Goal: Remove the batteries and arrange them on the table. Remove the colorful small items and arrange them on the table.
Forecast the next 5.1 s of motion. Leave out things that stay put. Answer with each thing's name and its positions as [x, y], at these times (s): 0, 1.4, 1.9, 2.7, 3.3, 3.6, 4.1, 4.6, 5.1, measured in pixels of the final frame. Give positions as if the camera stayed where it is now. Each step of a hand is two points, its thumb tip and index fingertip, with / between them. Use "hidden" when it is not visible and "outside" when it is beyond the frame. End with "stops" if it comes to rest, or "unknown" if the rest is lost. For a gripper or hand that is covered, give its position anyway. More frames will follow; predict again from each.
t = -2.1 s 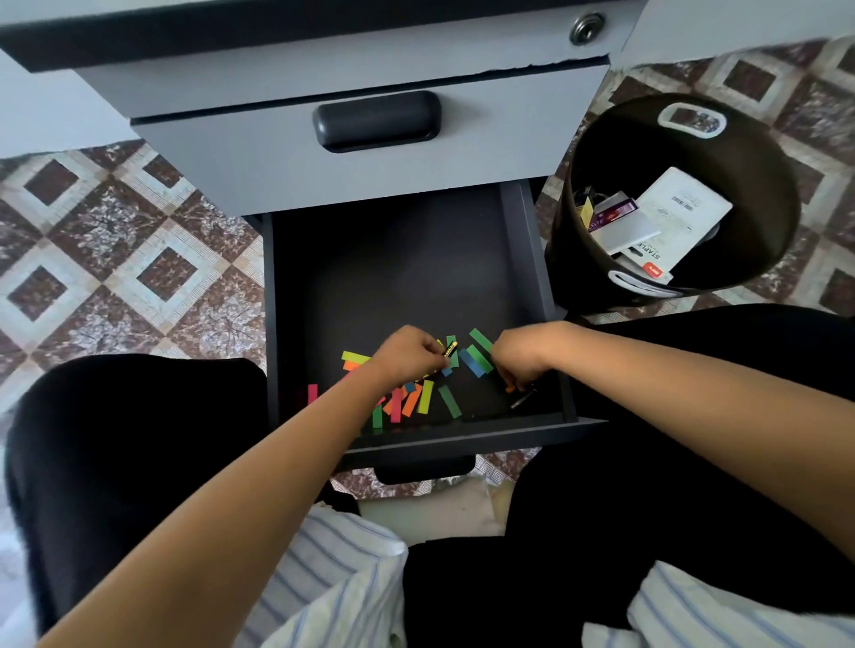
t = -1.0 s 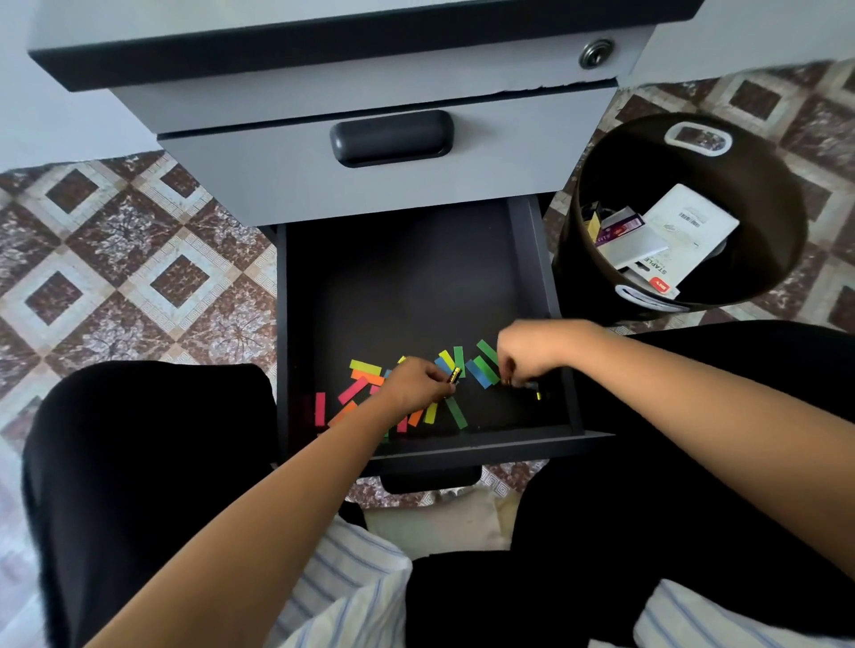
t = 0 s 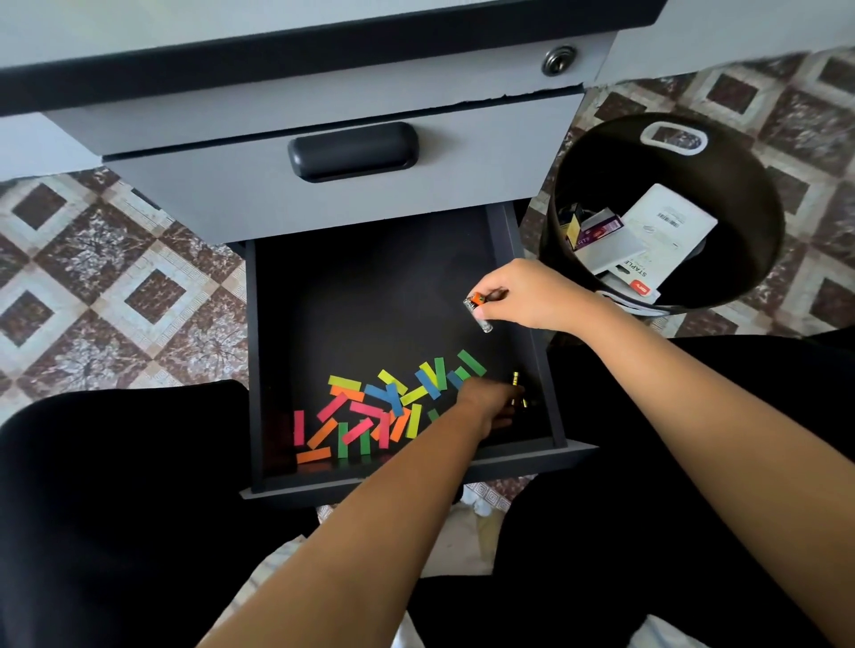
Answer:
black and gold battery: [514, 381] outside outside outside outside outside outside stops
black and gold battery: [522, 399] outside outside outside outside outside outside stops
bunch of silver and orange batteries: [480, 309] outside outside outside outside stops
left hand: [521, 391]/[514, 391] outside/[164, 1] outside outside outside outside [240, 163]/[232, 119] [373, 367]/[377, 350] [328, 392]/[336, 383]
right hand: [475, 310]/[470, 313] outside outside outside outside outside [302, 112]/[294, 79] [445, 372]/[435, 364] [443, 365]/[434, 357]

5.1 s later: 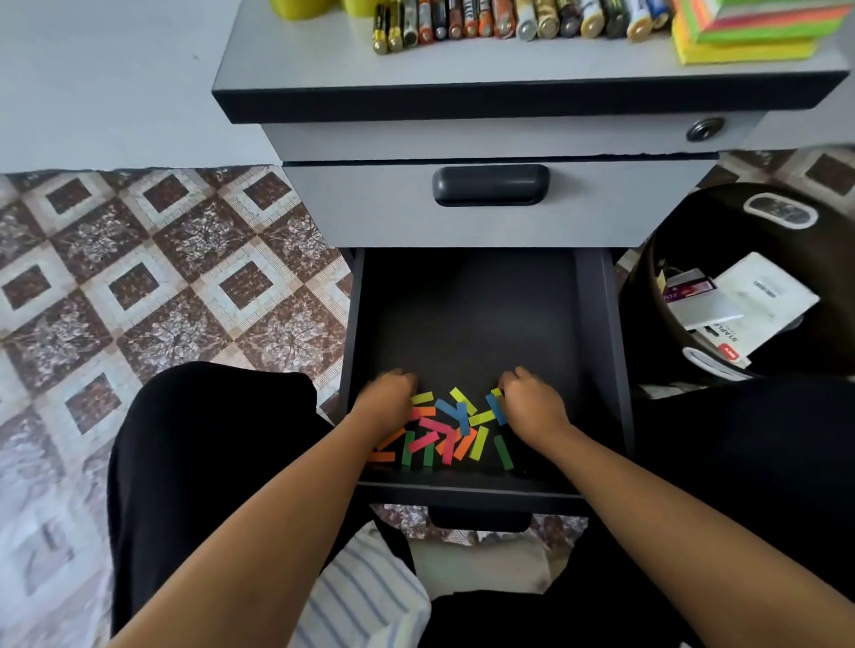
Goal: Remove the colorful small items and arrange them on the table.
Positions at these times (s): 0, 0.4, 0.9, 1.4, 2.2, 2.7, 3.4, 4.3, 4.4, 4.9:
bunch of yellow paper strips: [474, 414] [467, 403] [478, 407] [458, 398] [453, 409] [438, 401] [438, 403] [461, 353] [461, 320] [368, 132]
left hand: [401, 399]/[408, 392] [434, 385]/[438, 384] [451, 390]/[458, 380] [433, 401]/[431, 392] [421, 403]/[423, 402] [420, 402]/[424, 400] [419, 402]/[422, 402] [451, 356]/[449, 357] [457, 326]/[455, 328] [375, 147]/[383, 154]
right hand: [515, 394]/[505, 385] [512, 398]/[505, 397] [502, 403]/[500, 390] [496, 386]/[498, 384] [485, 413]/[483, 411] [485, 435]/[468, 425] [481, 437]/[458, 430] [461, 352]/[467, 344] [458, 317]/[464, 308] [390, 134]/[381, 122]

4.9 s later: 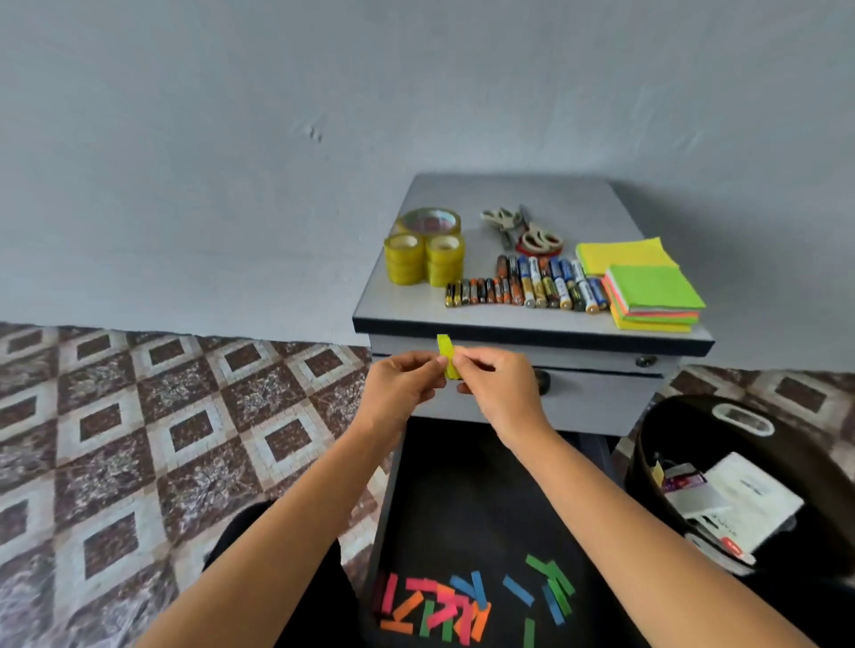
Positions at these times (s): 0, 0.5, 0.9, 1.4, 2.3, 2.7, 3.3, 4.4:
bunch of yellow paper strips: [448, 355] [415, 299] [406, 310] [409, 304] [411, 301] [413, 293] stops
left hand: [444, 359]/[449, 363] [406, 293]/[407, 299] [406, 297]/[407, 298] [398, 307]/[402, 295] [401, 304]/[403, 300] [401, 293]/[401, 293] [456, 379]/[460, 374] [475, 581]/[488, 564]
right hand: [454, 353]/[448, 346] [429, 293]/[416, 271] [414, 302]/[421, 298] [423, 297]/[428, 300] [425, 297]/[425, 297] [432, 280]/[430, 286] [497, 371]/[501, 372] [527, 585]/[520, 575]

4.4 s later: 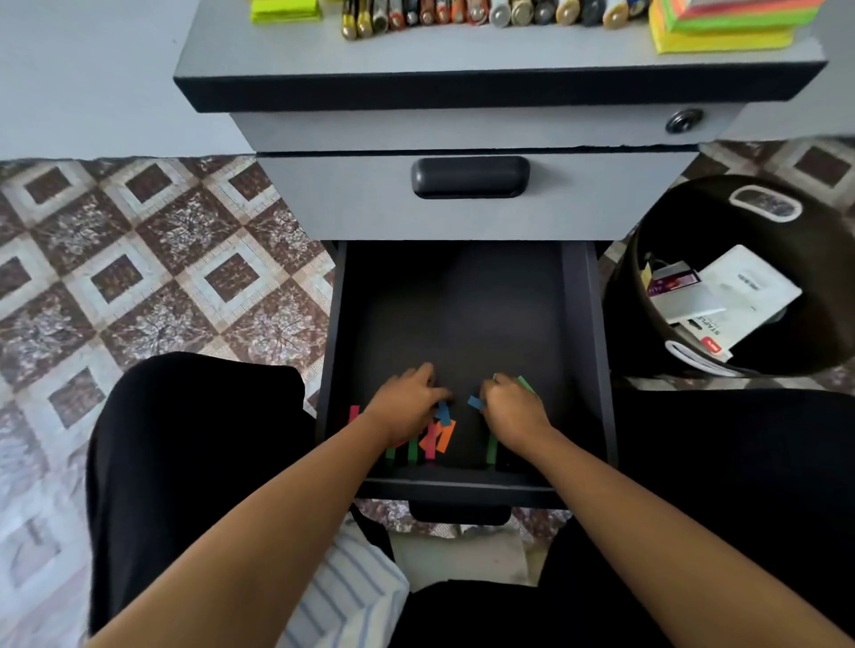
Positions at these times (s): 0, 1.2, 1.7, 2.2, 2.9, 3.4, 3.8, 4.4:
bunch of blue paper strips: [453, 409] [507, 414] [504, 415] [507, 418] [498, 415] [448, 362] [445, 329] [333, 124]
left hand: [439, 402]/[453, 383] [424, 410]/[427, 400] [423, 410]/[427, 399] [423, 407]/[428, 398] [420, 408]/[426, 400] [441, 363]/[440, 357] [442, 339]/[442, 333] [330, 121]/[350, 110]
right hand: [492, 398]/[486, 389] [516, 415]/[515, 408] [519, 417]/[519, 416] [511, 418]/[515, 420] [512, 419]/[505, 416] [454, 363]/[452, 344] [449, 330]/[451, 311] [360, 87]/[355, 72]

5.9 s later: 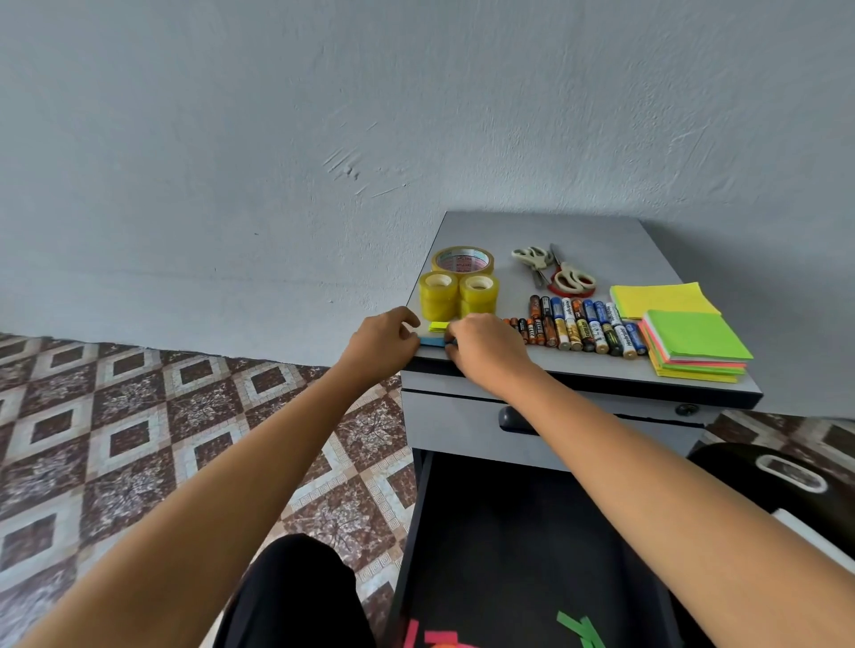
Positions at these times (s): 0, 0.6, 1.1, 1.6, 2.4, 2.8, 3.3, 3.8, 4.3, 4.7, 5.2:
bunch of pink paper strips: [440, 637] [440, 637] [440, 637] [440, 637] outside outside outside outside [469, 583] [460, 560] [450, 543]
left hand: [411, 331]/[417, 323] [419, 338]/[423, 333] [425, 331]/[427, 331] [477, 441]/[480, 429] [436, 622]/[441, 612] [456, 618]/[453, 618] [482, 641]/[481, 635] [480, 647]/[477, 638] [466, 592]/[465, 583] [459, 569]/[457, 562] [449, 547]/[446, 544]
right hand: [451, 337]/[453, 338] [454, 334]/[451, 338] [466, 325]/[462, 326] [536, 457]/[534, 452] outside outside/[493, 647] outside outside outside outside/[456, 644] [436, 640]/[431, 638]

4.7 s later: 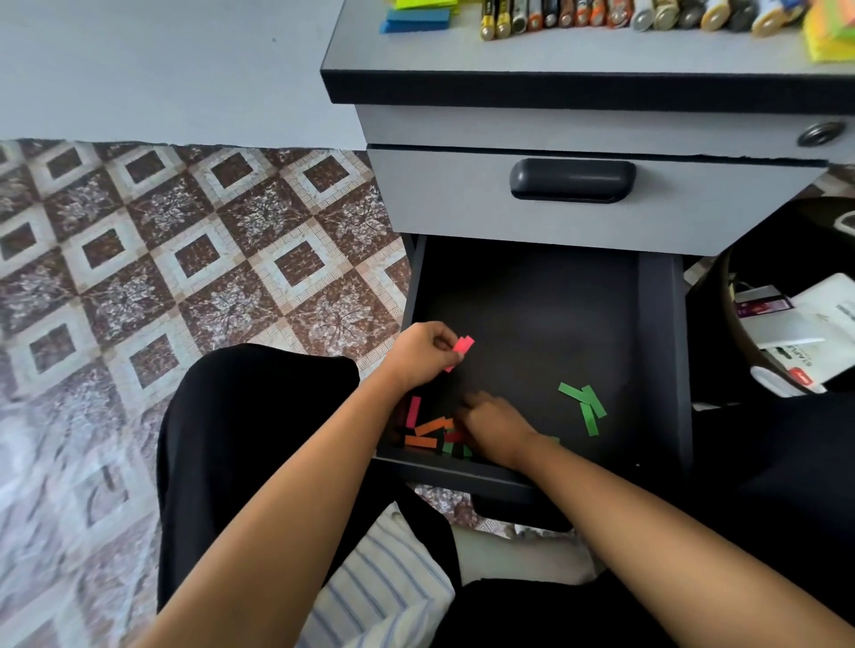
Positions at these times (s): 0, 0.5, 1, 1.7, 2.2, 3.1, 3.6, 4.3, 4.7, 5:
bunch of pink paper strips: [461, 347] [449, 332] [452, 332] [451, 331] [452, 334] [452, 335] [472, 347] [473, 189] [465, 177] [463, 179]
left hand: [460, 355]/[457, 349] [447, 337]/[444, 334] [453, 337]/[450, 334] [449, 336]/[445, 334] [451, 338]/[447, 335] [451, 341]/[447, 339] [446, 315]/[452, 308] [463, 193]/[477, 189] [458, 182]/[476, 177] [467, 193]/[491, 190]
right hand: [465, 420]/[459, 412] [438, 413]/[434, 410] [473, 393]/[467, 394] [429, 407]/[418, 398] [441, 411]/[429, 411] [444, 401]/[434, 394] [487, 367]/[482, 356] [481, 182]/[483, 163] [478, 170]/[482, 140] [473, 172]/[477, 161]

